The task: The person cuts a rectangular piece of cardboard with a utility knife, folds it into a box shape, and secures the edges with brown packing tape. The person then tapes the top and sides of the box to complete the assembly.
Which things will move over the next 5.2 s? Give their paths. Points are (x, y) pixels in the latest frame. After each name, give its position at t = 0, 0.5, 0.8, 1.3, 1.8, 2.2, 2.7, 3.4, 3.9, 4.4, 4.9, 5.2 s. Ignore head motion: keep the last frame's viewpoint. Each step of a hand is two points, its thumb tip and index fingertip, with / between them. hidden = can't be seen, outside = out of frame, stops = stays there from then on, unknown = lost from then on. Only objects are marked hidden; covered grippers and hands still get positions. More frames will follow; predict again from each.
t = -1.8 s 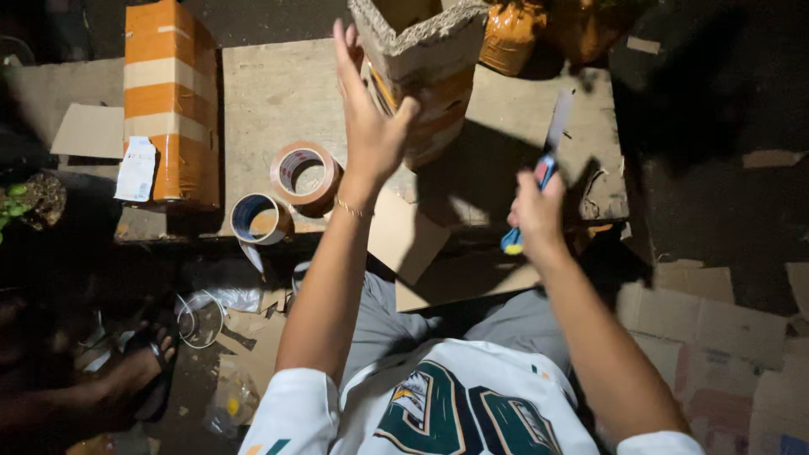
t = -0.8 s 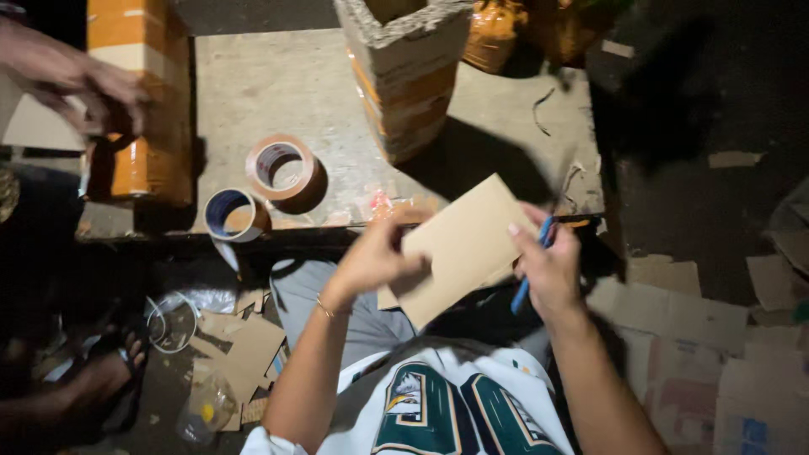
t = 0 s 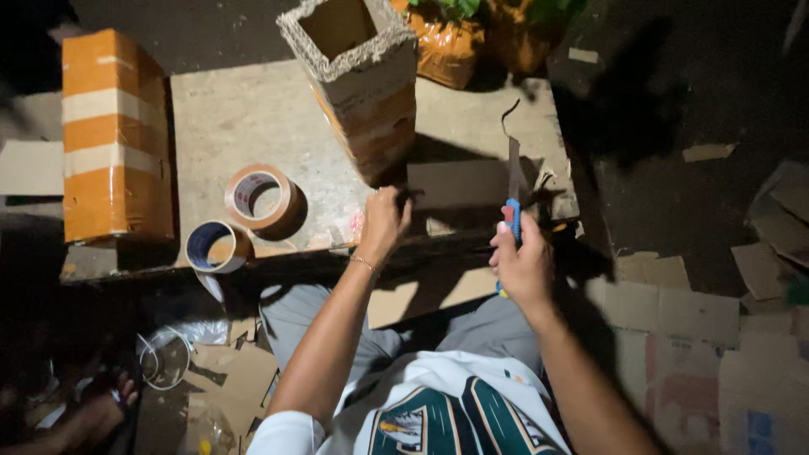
blue utility knife: (512, 212) (466, 188) (462, 196) (461, 197) (462, 199) (462, 202) (462, 204) (461, 190) (462, 203) (462, 200) (463, 197) (453, 155)
flat rectangular cardboard piece: (465, 192) (465, 187) (465, 190) (464, 194) (477, 193) (479, 192) (479, 193) (480, 190) (480, 188) (480, 189) (482, 191) (479, 181)
left hand: (410, 198)/(400, 195) (408, 200)/(404, 198) (411, 202)/(399, 198) (414, 194)/(392, 177) (429, 191)/(443, 172) (431, 194)/(451, 175) (429, 197)/(447, 174) (431, 188)/(442, 177) (428, 190)/(429, 184) (424, 184)/(429, 175) (440, 187)/(450, 171) (453, 175)/(443, 166)
right hand: (502, 229)/(502, 218) (457, 206)/(466, 190) (454, 214)/(471, 210) (453, 213)/(468, 211) (456, 214)/(467, 206) (459, 219)/(470, 211) (456, 217)/(468, 214) (455, 198)/(465, 202) (464, 227)/(475, 210) (463, 246)/(480, 221) (464, 208)/(473, 211) (466, 204)/(472, 193)

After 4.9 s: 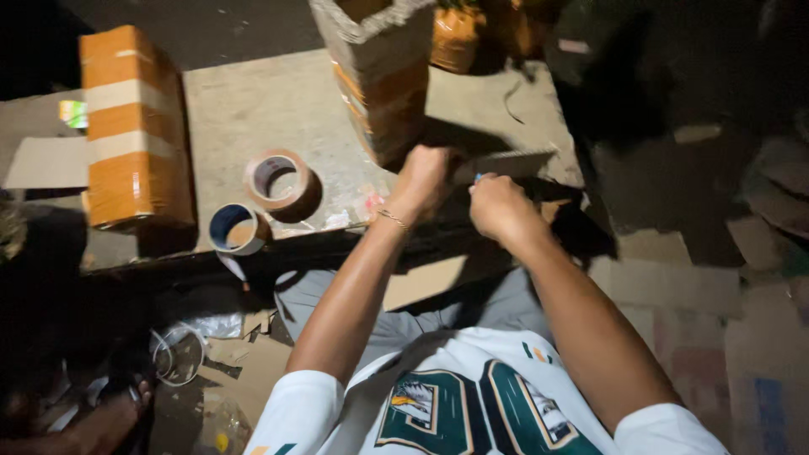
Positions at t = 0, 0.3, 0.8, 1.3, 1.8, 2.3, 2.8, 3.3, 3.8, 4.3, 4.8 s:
tall open cardboard box with orange tape: (379, 70) (379, 70) (379, 70) (379, 70) (379, 70) (379, 70) (379, 70) (379, 70) (379, 70) (428, 104) (422, 152)
blue utility knife: (478, 178) (467, 139) (472, 147) hidden hidden hidden hidden (515, 273) (559, 137) (580, 12) (522, 53)
flat rectangular cardboard piece: (499, 166) (496, 158) (495, 165) (495, 159) (498, 157) (494, 155) (498, 157) (485, 148) (479, 127) (487, 7) (425, 96)
left hand: (456, 167)/(466, 151) (468, 156)/(458, 148) (461, 161)/(449, 155) (469, 122)/(472, 114) (472, 156)/(476, 127) (475, 153)/(468, 135) (475, 140)/(473, 132) (458, 136)/(458, 107) (403, 76)/(331, 42) (452, 140)/(350, 14) (436, 150)/(408, 72)
right hand: (479, 188)/(487, 192) (480, 186)/(485, 176) (479, 204)/(490, 183) (482, 216)/(489, 206) (480, 202)/(478, 205) (482, 220)/(488, 211) (483, 213)/(481, 216) (509, 275)/(520, 287) (526, 141)/(532, 141) (544, 10)/(544, 12) (476, 79)/(483, 51)

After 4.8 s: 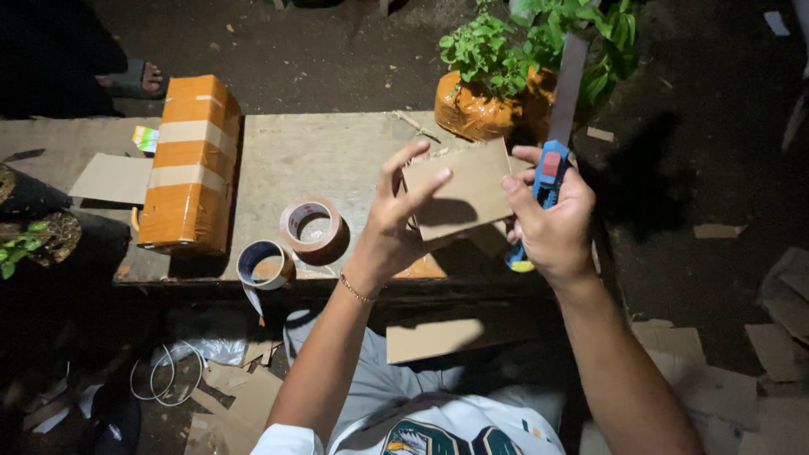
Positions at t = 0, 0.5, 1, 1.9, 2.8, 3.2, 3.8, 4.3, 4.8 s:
tall open cardboard box with orange tape: (449, 230) (446, 216) (433, 166) (421, 142) stops
blue utility knife: (551, 164) (544, 146) (579, 139) (506, 260) (540, 255) (512, 244) (506, 269) (514, 278) (518, 283)
flat rectangular cardboard piece: (460, 188) (457, 170) (499, 121) (426, 271) (494, 245) (491, 243) (492, 242) (507, 237) (506, 248)
left hand: (463, 234)/(449, 174) (458, 224)/(444, 147) (459, 195)/(363, 98) (411, 269)/(411, 250) (487, 240)/(500, 226) (491, 236)/(497, 226) (483, 238)/(488, 222) (509, 247)/(509, 219) (491, 246)/(503, 230)
right hand: (507, 180)/(517, 156) (505, 161)/(507, 142) (546, 134)/(551, 148) (496, 267)/(498, 258) (533, 262)/(541, 256) (507, 250)/(516, 251) (501, 277)/(514, 279) (508, 283)/(516, 298) (512, 288)/(524, 297)

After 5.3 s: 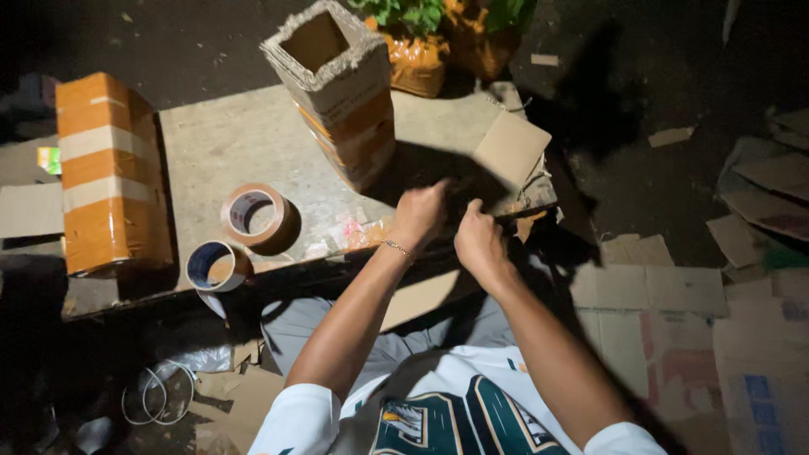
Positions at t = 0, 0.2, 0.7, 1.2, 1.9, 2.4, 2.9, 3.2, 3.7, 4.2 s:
blue utility knife: (465, 202) (460, 190) hidden hidden (465, 234) (465, 243) (465, 252) (465, 256) (476, 199) (446, 156)
flat rectangular cardboard piece: (458, 193) (448, 187) (453, 179) (458, 177) (456, 187) (455, 183) (460, 180) (439, 195) (418, 253) (397, 198)
left hand: (443, 198)/(453, 179) (445, 201)/(436, 176) (462, 185)/(446, 153) (461, 184)/(447, 160) (457, 190)/(447, 179) (451, 199)/(441, 188) (465, 180)/(456, 170) (459, 167)/(449, 158) (424, 216)/(430, 190) (356, 165)/(346, 156)
right hand: (472, 225)/(479, 210) (469, 217)/(475, 201) (468, 222)/(476, 203) (469, 245)/(480, 227) (459, 240)/(471, 244) (464, 231)/(474, 234) (471, 235)/(478, 225) (465, 265)/(477, 269) (466, 214)/(470, 215) (421, 198)/(415, 185)

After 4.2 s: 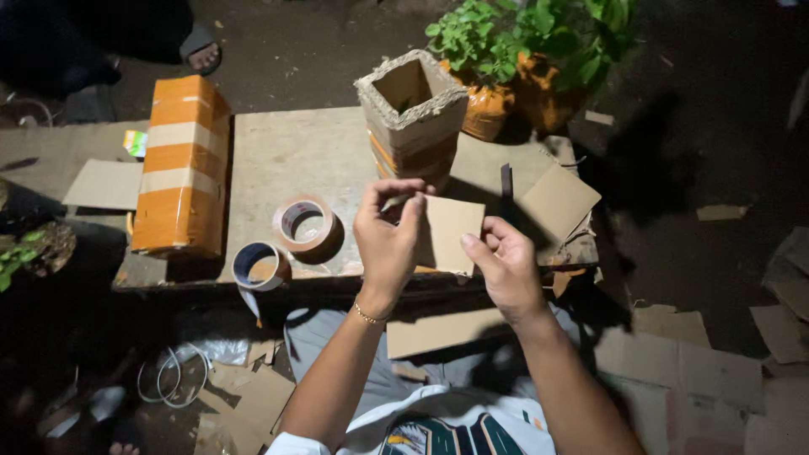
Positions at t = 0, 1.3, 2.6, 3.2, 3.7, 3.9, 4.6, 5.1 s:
tall open cardboard box with orange tape: (412, 123) (421, 230) (418, 223) (453, 221) (452, 210) (437, 231) (423, 207) (423, 207)
flat rectangular cardboard piece: (449, 235) (442, 201) (430, 172) (459, 265) (451, 251) (439, 201) (428, 146) (426, 142)
left hand: (416, 198)/(409, 189) (446, 247)/(396, 167) (440, 242)/(398, 138) (474, 316)/(413, 209) (471, 305)/(415, 223) (460, 256)/(421, 185) (440, 196)/(366, 84) (435, 194)/(363, 71)
right hand: (471, 238)/(467, 224) (447, 264)/(445, 217) (466, 237)/(417, 180) (438, 335)/(448, 288) (432, 313)/(440, 265) (474, 249)/(509, 169) (439, 189)/(435, 142) (433, 187)/(431, 135)

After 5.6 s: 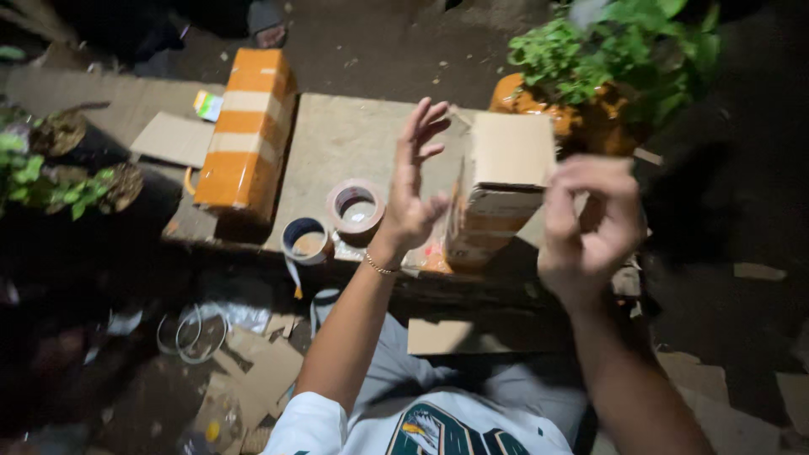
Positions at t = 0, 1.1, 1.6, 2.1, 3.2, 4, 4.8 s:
brown packing tape roll: (356, 209) (362, 229) (438, 288) (486, 293) (498, 283) (488, 331) (517, 320)
thin tape roll with blue core: (306, 240) (291, 254) (269, 327) stops
left hand: (459, 191)/(424, 109) (316, 239)/(302, 238) (408, 278)/(429, 244) (475, 328)/(471, 250) (472, 338)/(480, 323) (468, 404)/(454, 376) (523, 375)/(486, 271)
right hand: (548, 198)/(548, 192) (380, 243)/(377, 233) (467, 320)/(448, 303) (507, 347)/(491, 306) (517, 323)/(511, 296) (509, 327)/(501, 333) (541, 302)/(526, 284)

